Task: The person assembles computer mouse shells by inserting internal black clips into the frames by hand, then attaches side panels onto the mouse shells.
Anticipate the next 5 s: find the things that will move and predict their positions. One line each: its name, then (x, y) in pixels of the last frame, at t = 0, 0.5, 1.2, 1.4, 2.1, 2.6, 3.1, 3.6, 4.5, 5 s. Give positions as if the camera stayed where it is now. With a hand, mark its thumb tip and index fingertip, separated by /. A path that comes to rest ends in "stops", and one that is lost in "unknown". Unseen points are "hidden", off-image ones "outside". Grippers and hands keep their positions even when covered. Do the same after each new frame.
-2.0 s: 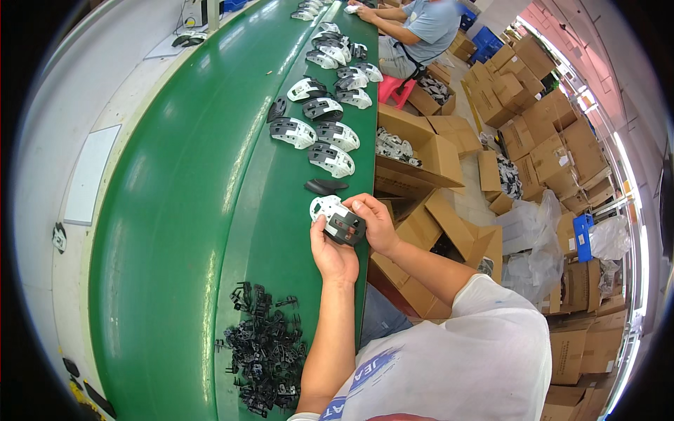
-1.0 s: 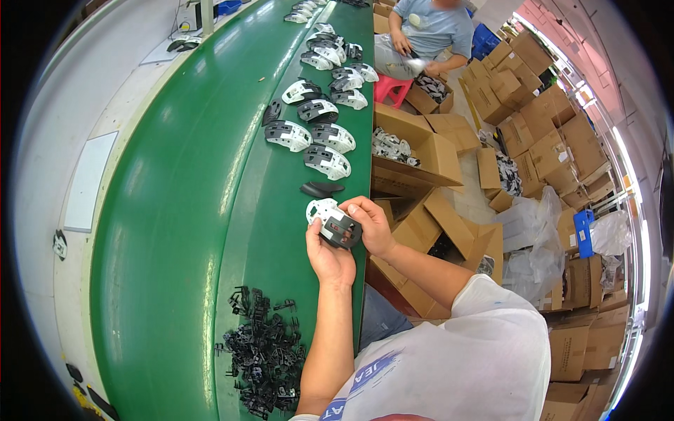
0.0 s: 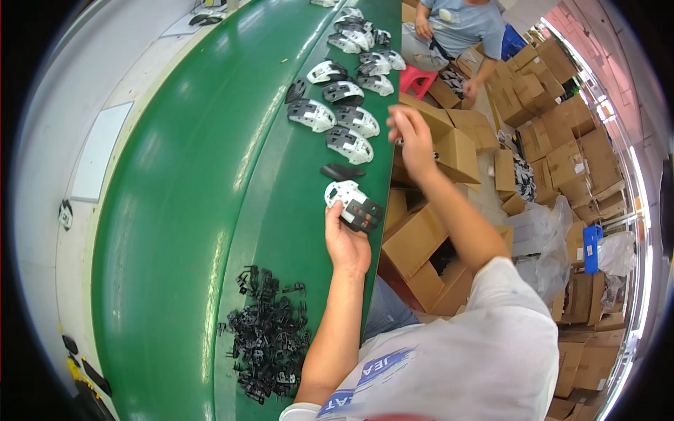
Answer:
white and black mouse shell: (353, 205) (350, 205) (351, 204) (352, 204) (350, 203) (352, 203) (325, 209) (315, 213) (319, 193) (319, 193)
left hand: (333, 203)/(342, 191) (336, 202)/(339, 192) (334, 200)/(340, 191) (334, 200)/(340, 191) (332, 201)/(339, 191) (337, 203)/(338, 192) (323, 210)/(309, 202) (316, 211)/(283, 197) (348, 82)/(329, 76) (332, 55)/(352, 59)
right hand: (393, 121)/(384, 118) (337, 107)/(334, 99) (394, 123)/(390, 121) (390, 118)/(386, 114) (366, 123)/(364, 111) stops

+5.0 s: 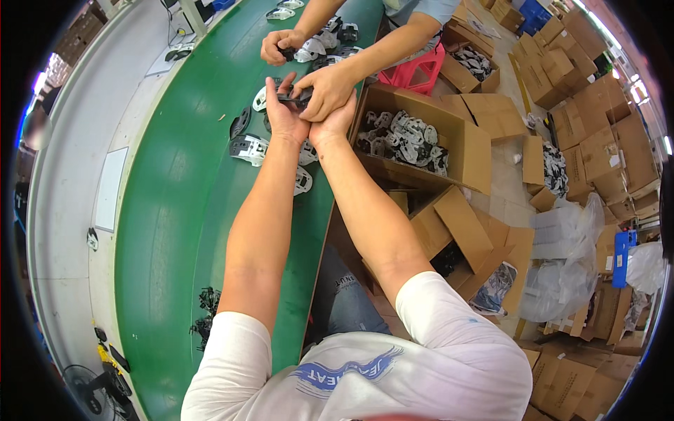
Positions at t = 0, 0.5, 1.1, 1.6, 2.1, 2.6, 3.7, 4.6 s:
white and black mouse shell: (235, 239) (235, 239) (235, 239) (235, 239) (235, 239) (235, 239) (262, 279) (222, 398)
bunch of black side panels: (295, 97) (305, 114) (252, 234) (193, 255) (215, 235) (224, 238) stops
left hand: (263, 79)/(292, 74) (273, 92)/(288, 83) (217, 226)/(227, 208) (169, 254)/(171, 238) (188, 222)/(194, 209) (210, 241)/(214, 229) (264, 322)/(241, 301) (214, 384)/(220, 369)
right hand: (356, 87)/(328, 72) (345, 87)/(321, 79) (267, 193)/(248, 186) (185, 228)/(177, 221) (199, 197)/(204, 182) (225, 196)/(223, 183) (289, 279)/(287, 252) (262, 293)/(253, 273)

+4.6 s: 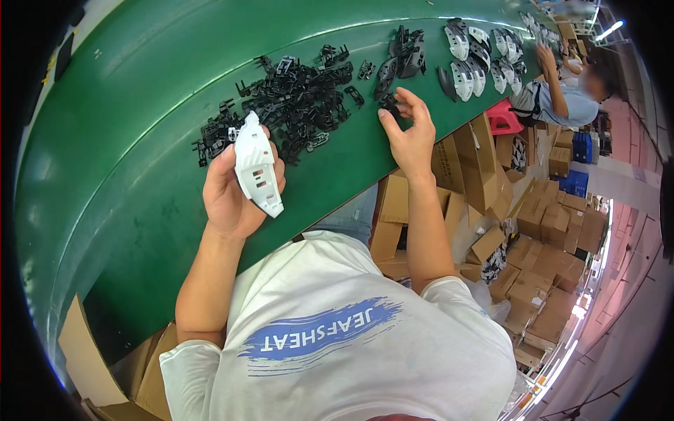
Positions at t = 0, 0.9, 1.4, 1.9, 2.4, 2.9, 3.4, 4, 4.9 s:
white and black mouse shell: (257, 165) (266, 162) (272, 166) (266, 166) (273, 159) (271, 160) (274, 164) (259, 177) (405, 59)
curved black side panel: (385, 76) (390, 67) (398, 69) (337, 112) (313, 145) (299, 151) (301, 146) (280, 168) (422, 58)
left hand: (226, 143)/(267, 129) (224, 149)/(258, 128) (231, 154)/(261, 129) (227, 155)/(260, 130) (234, 153)/(256, 121) (240, 151)/(258, 126) (236, 143)/(270, 123) (232, 148)/(273, 134) (369, 30)/(383, 24)
right hand: (382, 113)/(395, 93) (385, 87)/(395, 71) (402, 87)/(410, 80) (361, 134)/(374, 135) (315, 183)/(333, 176) (298, 195)/(321, 186) (294, 201)/(303, 168) (276, 227)/(285, 206) (428, 72)/(419, 48)

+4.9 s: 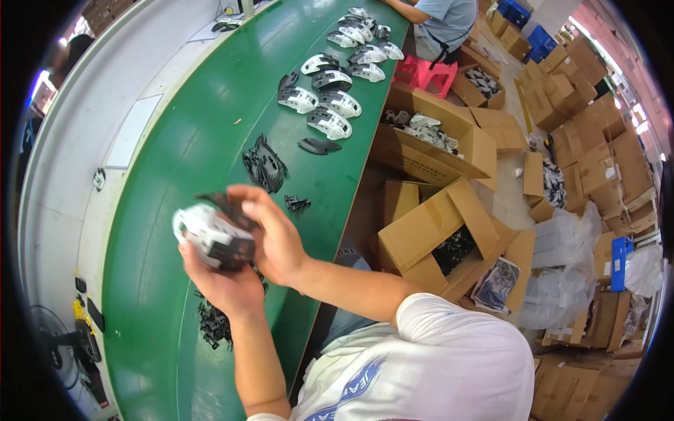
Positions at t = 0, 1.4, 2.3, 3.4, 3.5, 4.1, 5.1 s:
white and black mouse shell: (214, 236) (166, 131) (168, 127) (179, 107) (177, 108) (153, 119) (211, 307)
curved black side panel: (230, 208) (168, 94) (168, 92) (178, 81) (177, 80) (174, 50) (204, 277)
left hand: (183, 248)/(192, 221) (138, 134)/(147, 120) (142, 132)/(148, 118) (153, 120)/(165, 100) (150, 124)/(161, 104) (127, 132)/(133, 108) (195, 312)/(196, 284)
right hand: (246, 207)/(229, 195) (176, 105)/(160, 95) (180, 101)/(163, 91) (197, 85)/(177, 77) (196, 86)/(176, 77) (194, 64)/(181, 45) (244, 337)/(211, 285)

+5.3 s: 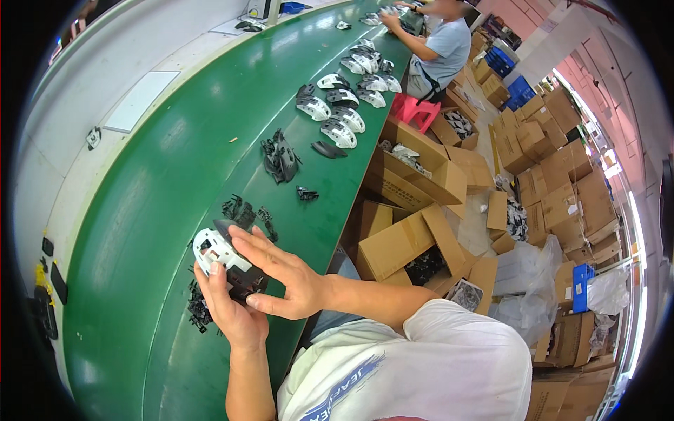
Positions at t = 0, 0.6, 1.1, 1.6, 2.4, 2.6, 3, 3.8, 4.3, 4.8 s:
white and black mouse shell: (227, 265) (233, 284) (254, 304) (248, 308) (248, 314) (249, 313) (246, 314) (253, 312) (269, 319) (251, 314)
curved black side panel: (227, 230) (234, 256) (261, 284) (257, 299) (256, 304) (257, 299) (269, 299) (263, 312) (285, 337) (289, 317)
left hand: (208, 267)/(214, 243) (218, 284)/(221, 265) (245, 308)/(244, 292) (227, 314)/(235, 289) (221, 317)/(236, 296) (221, 317)/(236, 296) (220, 316)/(240, 297) (225, 308)/(243, 294) (248, 301)/(273, 294) (222, 309)/(241, 296)
right hand: (253, 301)/(235, 239) (264, 309)/(243, 265) (282, 306)/(267, 283) (284, 322)/(265, 294) (279, 328)/(265, 304) (281, 328)/(268, 307) (285, 308)/(269, 294) (282, 311)/(263, 289) (296, 311)/(276, 318) (280, 316)/(272, 312)

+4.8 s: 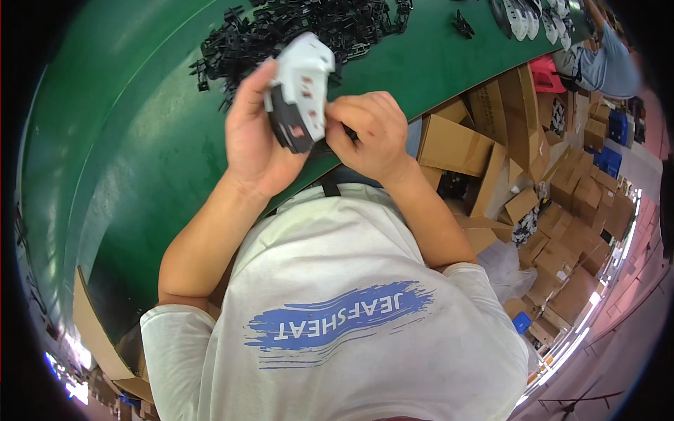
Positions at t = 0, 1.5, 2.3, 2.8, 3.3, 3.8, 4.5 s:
white and black mouse shell: (301, 93) (315, 111) (328, 108) (331, 119) (333, 137) (333, 129) (328, 123)
curved black side panel: (345, 132) (379, 112) (384, 119) (363, 107) (399, 118) (372, 131) (363, 117)
left hand: (259, 63)/(308, 58) (270, 77)/(321, 62) (289, 76)/(318, 63) (298, 80)/(341, 84) (319, 90)/(356, 95) (304, 85)/(339, 81) (301, 86)/(328, 77)
right hand: (329, 122)/(329, 111) (366, 144)/(358, 80) (383, 111)/(407, 43) (358, 91)/(359, 61) (385, 156)/(368, 138) (364, 145)/(379, 85) (354, 129)/(369, 101)

